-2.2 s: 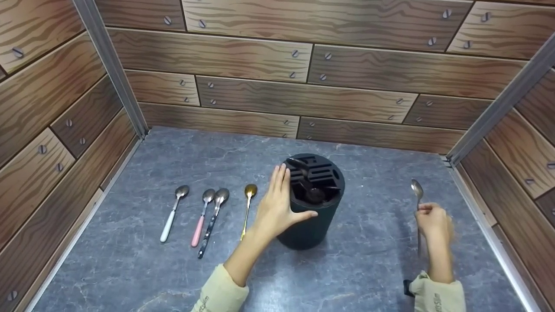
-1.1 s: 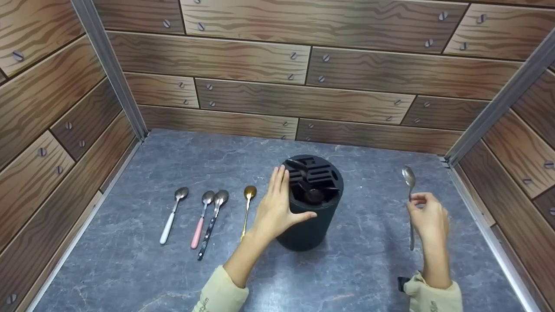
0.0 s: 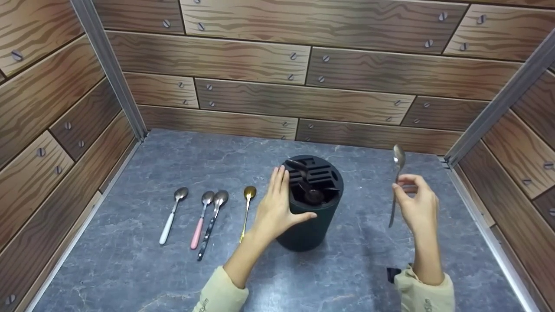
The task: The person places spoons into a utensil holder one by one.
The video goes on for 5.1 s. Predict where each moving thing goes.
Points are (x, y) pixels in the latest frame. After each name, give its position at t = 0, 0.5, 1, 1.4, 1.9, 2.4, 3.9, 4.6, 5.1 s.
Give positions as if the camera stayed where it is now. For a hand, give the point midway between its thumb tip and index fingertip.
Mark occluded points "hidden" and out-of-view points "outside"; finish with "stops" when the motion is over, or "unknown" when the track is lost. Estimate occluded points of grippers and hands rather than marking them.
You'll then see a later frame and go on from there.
plain silver spoon: (395, 185) (385, 174) (379, 166) (379, 163) (377, 162) (362, 162) (327, 188) stops
right hand: (401, 185) (391, 175) (384, 169) (383, 166) (382, 164) (368, 164) (340, 178) (336, 190) (331, 186)

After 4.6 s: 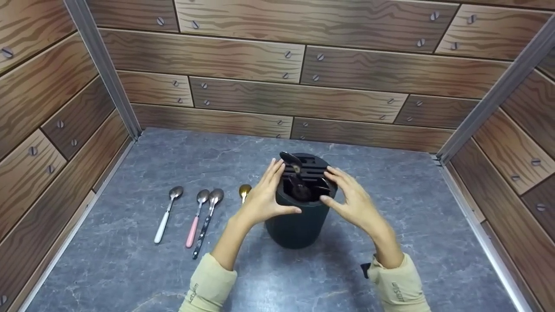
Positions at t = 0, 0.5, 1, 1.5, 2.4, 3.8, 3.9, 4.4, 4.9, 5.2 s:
left hand: (300, 190) (300, 190) (296, 192) (265, 200) (248, 212) (250, 215) (249, 216) (250, 217) (256, 214) (259, 207)

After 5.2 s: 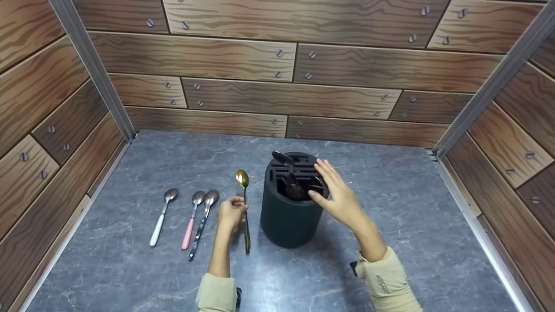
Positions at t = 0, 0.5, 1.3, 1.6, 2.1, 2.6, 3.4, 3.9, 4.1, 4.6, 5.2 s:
gold spoon: (245, 211) (248, 203) (251, 194) (252, 191) (251, 184) (252, 181) (251, 177) (272, 182) (275, 185) (280, 181) (280, 181)
left hand: (255, 207) (257, 201) (259, 193) (262, 190) (260, 184) (261, 182) (263, 182) (281, 189) (283, 190) (277, 193) (253, 193)

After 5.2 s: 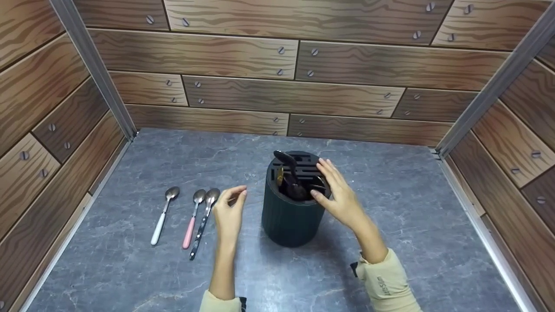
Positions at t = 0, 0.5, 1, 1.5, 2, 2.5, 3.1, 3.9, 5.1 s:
pink-handled spoon: (193, 218) (193, 218) (193, 218) (192, 218) (193, 218) (193, 219) (191, 214) (192, 203) (212, 198)
left hand: (254, 192) (232, 198) (217, 209) (206, 221) (205, 223) (205, 224) (199, 218) (202, 208) (224, 205)

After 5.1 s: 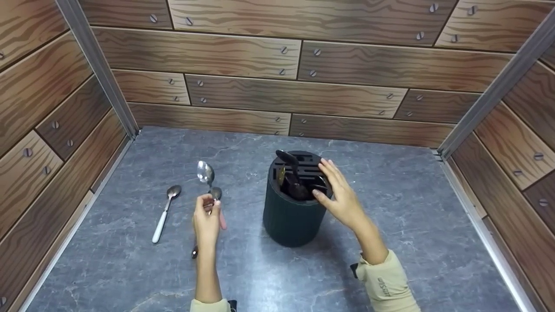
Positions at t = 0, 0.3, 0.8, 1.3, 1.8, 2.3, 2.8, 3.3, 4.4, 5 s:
pink-handled spoon: (214, 197) (218, 197) (222, 196) (225, 196) (230, 194) (237, 193) (248, 189) (260, 178) (275, 170) (283, 188)
left hand: (226, 203) (230, 204) (234, 203) (237, 202) (241, 200) (248, 198) (259, 194) (271, 184) (287, 178) (293, 192)

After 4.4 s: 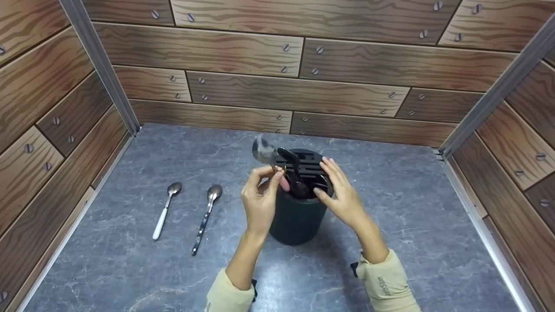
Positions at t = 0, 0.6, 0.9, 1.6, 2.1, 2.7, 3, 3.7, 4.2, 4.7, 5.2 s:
pink-handled spoon: (276, 168) (284, 186) stops
spoon with black patterned handle: (205, 219) (205, 219) (205, 219) (205, 219) (205, 219) (205, 219) (205, 220) (204, 220) (207, 221) (217, 216) (222, 207)
left hand: (288, 177) (294, 191) (289, 194) (252, 195) (233, 203) (216, 220) (212, 225) (211, 229) (213, 232) (225, 223) (233, 215)

